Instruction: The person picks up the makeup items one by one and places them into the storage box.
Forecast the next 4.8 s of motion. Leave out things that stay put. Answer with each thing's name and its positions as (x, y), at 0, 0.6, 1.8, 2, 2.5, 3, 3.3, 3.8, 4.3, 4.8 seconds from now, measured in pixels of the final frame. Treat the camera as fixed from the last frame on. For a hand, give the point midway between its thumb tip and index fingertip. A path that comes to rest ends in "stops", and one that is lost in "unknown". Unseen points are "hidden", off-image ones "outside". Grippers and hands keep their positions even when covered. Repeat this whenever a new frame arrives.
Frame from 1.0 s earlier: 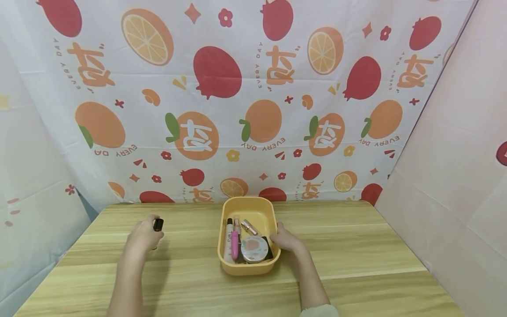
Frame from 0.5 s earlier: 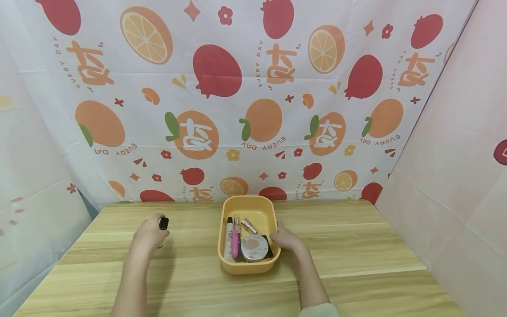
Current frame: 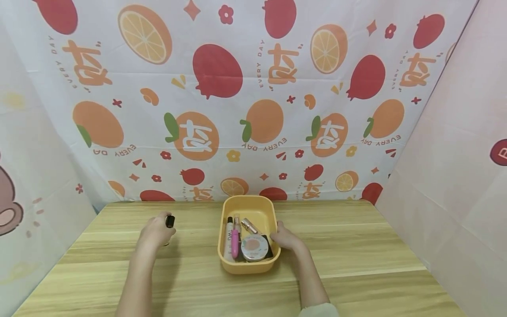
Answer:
small black-capped makeup tube: (170, 223) (178, 218) (191, 218) (194, 217) (198, 217) (204, 219) (208, 219) (215, 220) (219, 218) (225, 219)
left hand: (156, 221) (164, 219) (177, 218) (180, 217) (184, 217) (190, 221) (195, 221) (202, 220) (207, 218) (212, 219)

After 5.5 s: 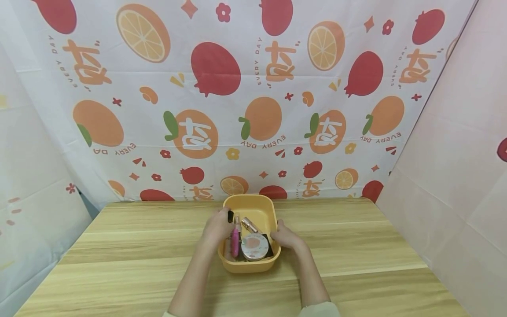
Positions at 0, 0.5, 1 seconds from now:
small black-capped makeup tube: (230, 217) (228, 238) (227, 238)

